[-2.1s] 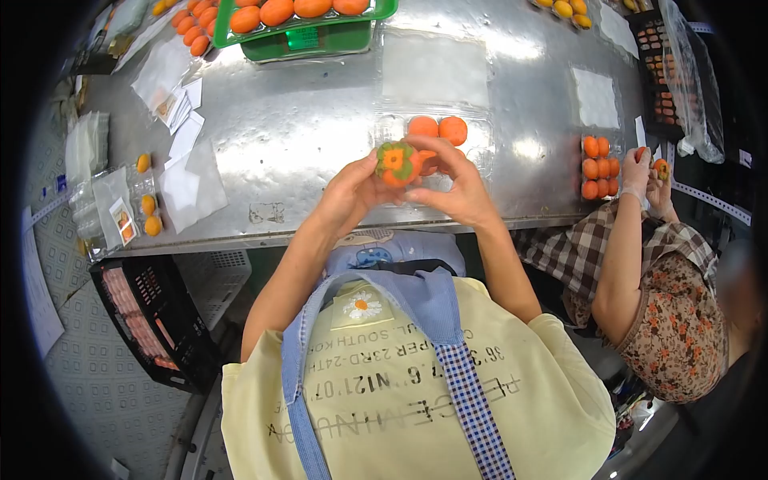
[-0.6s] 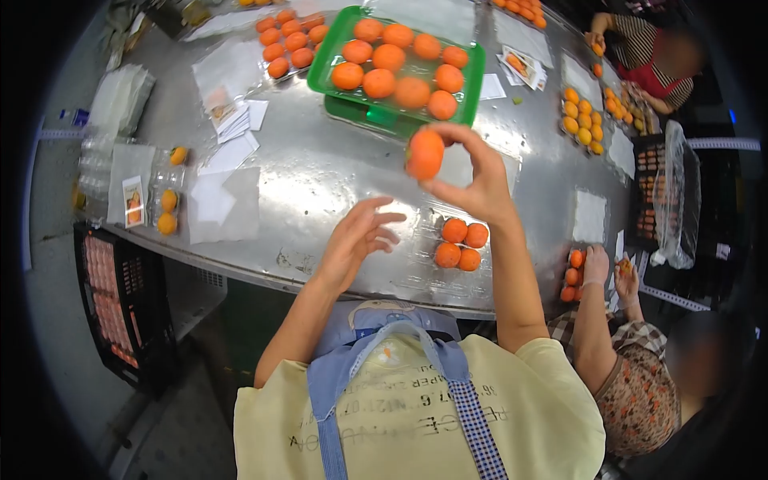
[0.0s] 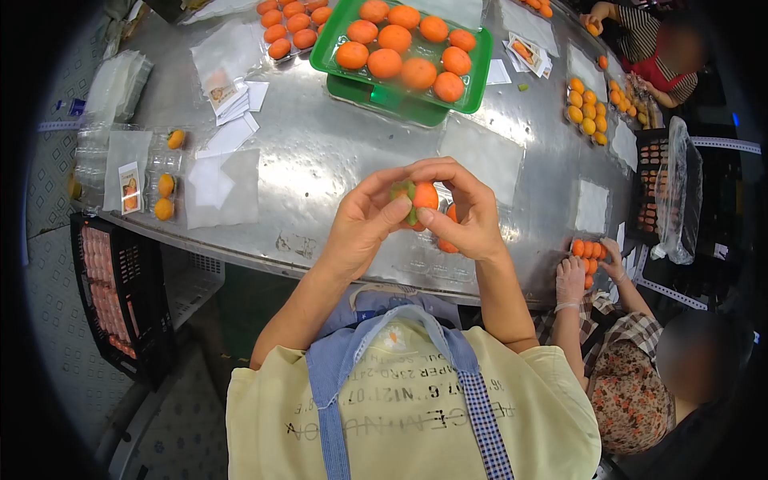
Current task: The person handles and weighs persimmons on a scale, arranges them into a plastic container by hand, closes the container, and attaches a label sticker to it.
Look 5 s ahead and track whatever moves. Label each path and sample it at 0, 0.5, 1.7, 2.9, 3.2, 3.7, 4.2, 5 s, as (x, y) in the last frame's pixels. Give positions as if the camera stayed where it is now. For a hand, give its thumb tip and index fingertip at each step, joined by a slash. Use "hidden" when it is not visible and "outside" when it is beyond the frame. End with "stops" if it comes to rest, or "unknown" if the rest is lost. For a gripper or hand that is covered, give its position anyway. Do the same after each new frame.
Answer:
orange persimmon: (414, 204) (419, 218) (421, 214) (613, 267) (609, 279) (613, 271) (613, 265) hidden
left hand: (405, 200)/(411, 169) (425, 239)/(412, 182) (404, 226)/(423, 192) (421, 223)/(426, 210) (428, 235)/(431, 223) (434, 239)/(437, 228) (442, 251)/(443, 239) (408, 273)/(410, 260)
right hand: (420, 215)/(417, 178) (446, 214)/(431, 170) (427, 228)/(413, 190) (617, 278)/(620, 261) (612, 290)/(617, 276) (614, 276)/(620, 268) (618, 269)/(622, 262) (478, 249)/(487, 235)

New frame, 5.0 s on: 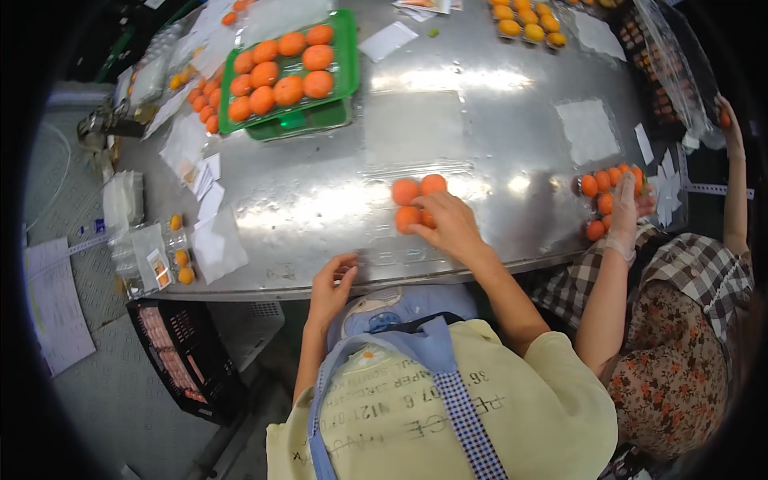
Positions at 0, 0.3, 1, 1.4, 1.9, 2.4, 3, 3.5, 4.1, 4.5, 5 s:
orange persimmon: (406, 191) (406, 191) (427, 184) (427, 188) (383, 233) (357, 223) (374, 235) (384, 183) (305, 53) (307, 59) hidden
left hand: (356, 268)/(357, 255) (319, 263)/(321, 251) (310, 265)/(313, 253) (318, 263)/(316, 242) (340, 271)/(326, 227) (287, 227)/(331, 228) (293, 226)/(345, 236) (286, 229)/(291, 247) (271, 229)/(278, 242) (278, 232)/(285, 242) (280, 240)/(290, 250)
right hand: (418, 221)/(420, 202) (413, 209)/(419, 187) (399, 204)/(398, 180) (386, 203)/(395, 187) (347, 243)/(343, 227) (352, 235)/(350, 220) (339, 264)/(336, 222) (363, 181)/(343, 182) (271, 74)/(284, 45) (281, 73)/(286, 49) (300, 91)/(307, 74)

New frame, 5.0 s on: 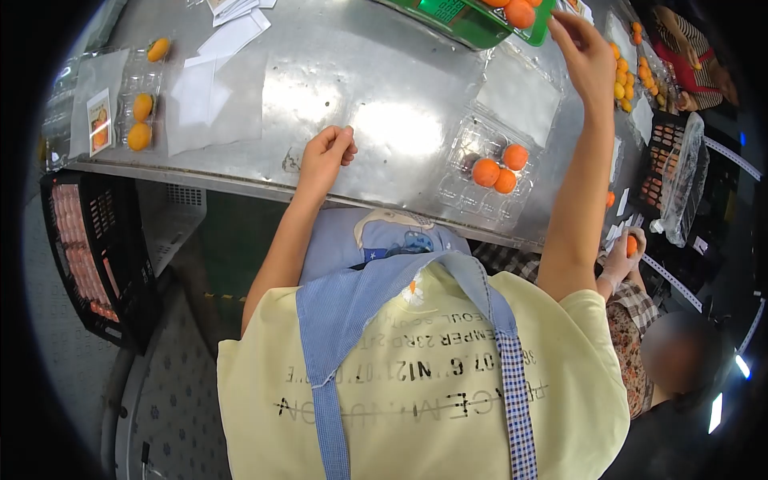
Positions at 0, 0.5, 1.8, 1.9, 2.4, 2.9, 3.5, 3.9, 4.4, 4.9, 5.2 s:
orange persimmon: (505, 181) (505, 181) (511, 183) (509, 183) (529, 190) (502, 195) (475, 171) (441, 144) (418, 107) (420, 59) (411, 62)
left hand: (349, 129)/(352, 146) (342, 129)/(347, 143) (349, 126)/(349, 140) (350, 125)/(350, 140) (354, 125)/(354, 138) (527, 182)/(528, 182) (480, 131)/(500, 154) (446, 106)/(461, 125) (403, 65)/(438, 83) (382, 13)/(442, 29) (380, 13)/(430, 27)
right hand: (549, 25)/(552, 14) (550, 149)/(554, 140) (510, 192)/(529, 186) (509, 193)/(527, 186) (529, 200)/(547, 188) (616, 196)/(625, 190) (631, 208)/(639, 213) (527, 128)/(536, 118) (529, 17)/(550, 4) (491, 0)/outside (517, 2)/outside

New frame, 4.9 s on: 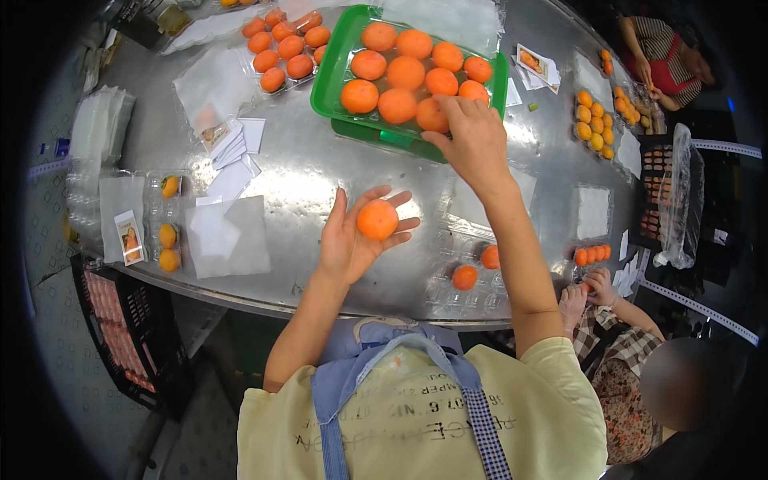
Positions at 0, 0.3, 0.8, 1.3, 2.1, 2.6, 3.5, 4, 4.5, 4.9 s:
orange persimmon: (377, 220) (367, 232) (379, 232) (398, 244) (400, 230) (400, 230) (436, 114) stops
orange persimmon: (433, 114) (453, 124) (401, 259) stops
left hand: (337, 188)/(391, 187) (331, 199)/(376, 196) (342, 218)/(382, 205) (361, 232)/(400, 237) (397, 244)/(388, 212) (365, 226)/(381, 212) (337, 251)/(343, 245) (331, 269)/(339, 262) (337, 286)/(344, 280) (313, 253)/(323, 242)
right hand: (432, 135)/(442, 100) (449, 144)/(465, 107) (403, 268)/(407, 239) (399, 273)/(399, 227) (393, 265)/(394, 204) (396, 262)/(396, 204) (436, 136)/(440, 98) (459, 131)/(477, 103) (490, 156)/(494, 140) (523, 94)/(523, 84)

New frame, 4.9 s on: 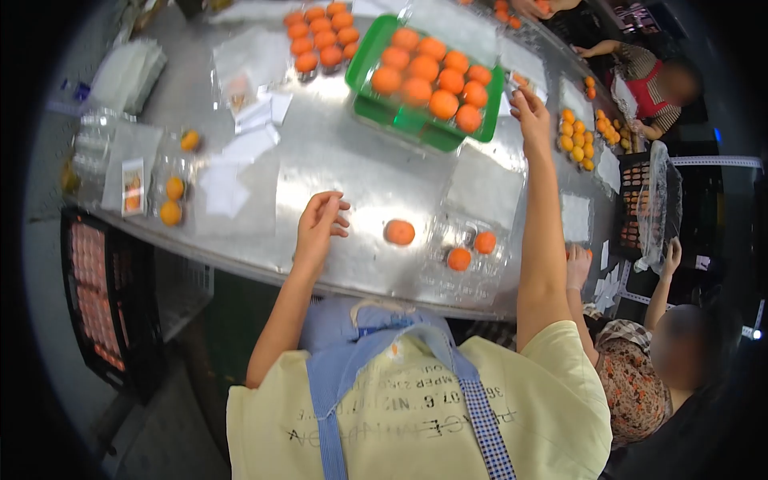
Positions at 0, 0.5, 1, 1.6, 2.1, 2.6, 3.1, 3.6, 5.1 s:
orange persimmon: (444, 104) (444, 104) (444, 104) (447, 109) (385, 179) (312, 248) stops
orange persimmon: (480, 76) (480, 76) (480, 76) (480, 76) (480, 76) (480, 76) (480, 76) (345, 186) (340, 205)
clear plastic clamshell container of persimmons: (437, 74) (431, 79) (435, 75) (430, 82) (361, 136) (303, 214) (299, 207) stops
white foam padding sheet: (454, 26) (466, 19) (467, 21) (445, 60) (363, 113) (294, 209) (283, 158) (284, 131) (291, 124)
left hand: (335, 199)/(342, 195) (339, 69)/(345, 74) (366, 7)/(370, 28) (405, 40)/(389, 42) (305, 128)/(283, 98) (253, 218)/(240, 197) (224, 170)/(227, 150) (261, 139)/(274, 125) (339, 217)/(345, 183)
right hand: (516, 93)/(516, 88) (521, 40)/(501, 48) (537, 46)/(507, 52) (491, 83)/(489, 87) (436, 134)/(447, 107) (342, 211)/(354, 192) (360, 152)/(353, 144) (333, 187)/(337, 167) (344, 202)/(346, 182)

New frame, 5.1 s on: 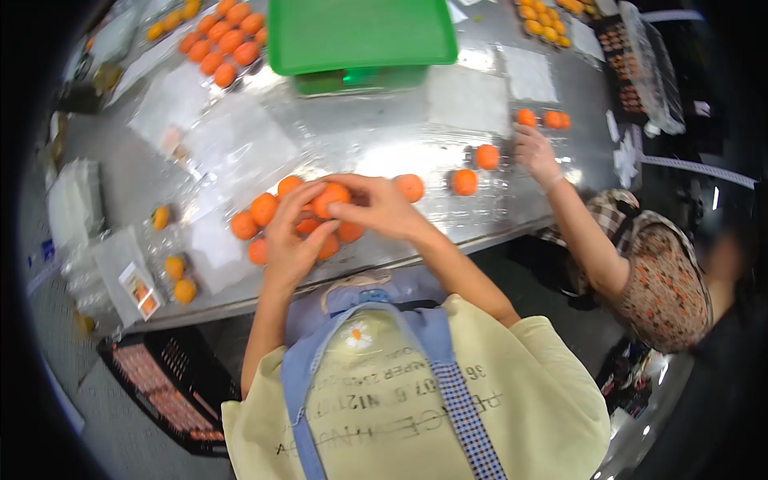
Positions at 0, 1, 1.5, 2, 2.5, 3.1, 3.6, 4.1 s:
orange persimmon: (331, 200) (325, 205) (329, 207) (673, 80) hidden hidden hidden hidden
white foam padding sheet: (240, 150) (240, 150) (240, 150) (240, 150) (240, 150) (239, 148) (222, 150) (233, 147)
left hand: (336, 223)/(323, 186) (327, 220)/(320, 186) (332, 227)/(317, 186) (282, 214)/(278, 198) (257, 250)/(249, 238) (231, 184)/(222, 167) (195, 167)/(180, 152) (222, 178)/(219, 162)
right hand: (332, 207)/(324, 180) (343, 199)/(331, 187) (333, 216)/(327, 192) (686, 91)/(672, 74) (517, 92)/(512, 83) (277, 152)/(273, 131) (256, 119)/(241, 112) (264, 129)/(251, 127)

